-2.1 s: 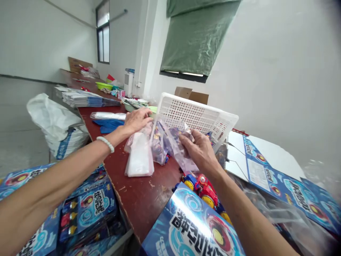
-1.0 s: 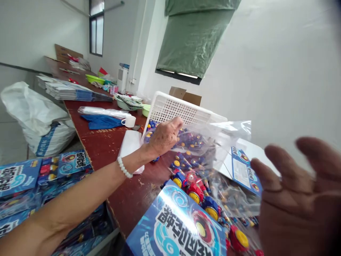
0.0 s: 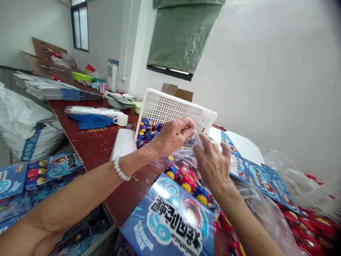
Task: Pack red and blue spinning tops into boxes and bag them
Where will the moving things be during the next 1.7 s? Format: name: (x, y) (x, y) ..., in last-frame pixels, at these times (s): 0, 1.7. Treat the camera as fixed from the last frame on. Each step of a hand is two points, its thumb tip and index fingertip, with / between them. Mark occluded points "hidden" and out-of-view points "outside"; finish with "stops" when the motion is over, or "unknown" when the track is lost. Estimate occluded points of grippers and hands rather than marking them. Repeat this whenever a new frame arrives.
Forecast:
clear plastic bag: (181, 153) (232, 135)
left hand: (195, 133)/(194, 136) (182, 130)/(181, 128)

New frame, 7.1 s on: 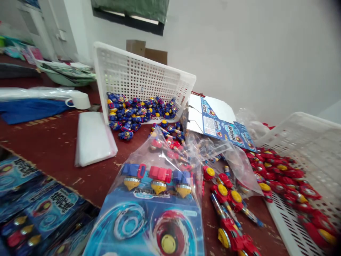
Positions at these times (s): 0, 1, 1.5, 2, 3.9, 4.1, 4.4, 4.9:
blue spinning top box: hidden hidden (146, 214) (147, 202) stops
clear plastic bag: hidden hidden (147, 180) (150, 175) (145, 163) (136, 171) (138, 162) (139, 165)

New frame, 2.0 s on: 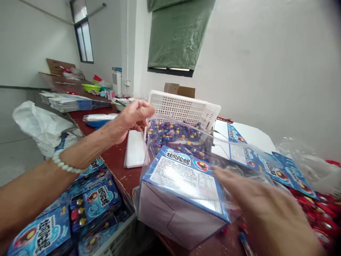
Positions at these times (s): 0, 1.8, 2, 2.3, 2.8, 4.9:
clear plastic bag: (184, 171) (181, 163) (178, 163) (177, 163) (177, 164) (180, 170)
left hand: (155, 109)/(151, 107) (191, 108)/(190, 102) (145, 115)/(138, 106) (160, 125)/(159, 127) (155, 123)/(160, 127) unknown

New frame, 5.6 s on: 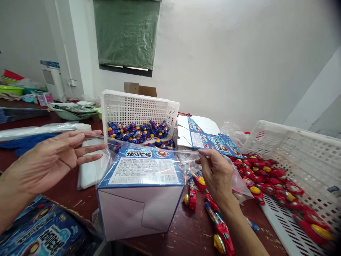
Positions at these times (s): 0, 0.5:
clear plastic bag: (144, 171) (143, 180)
left hand: (88, 133)/(97, 132) (87, 177)/(91, 173)
right hand: (202, 155)/(198, 153) (194, 185)/(190, 183)

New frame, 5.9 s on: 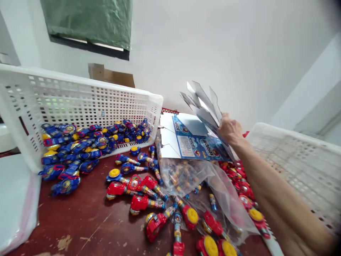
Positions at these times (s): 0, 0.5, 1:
right hand: (220, 124)/(222, 115) (229, 129)/(227, 116) (220, 130)/(217, 115)

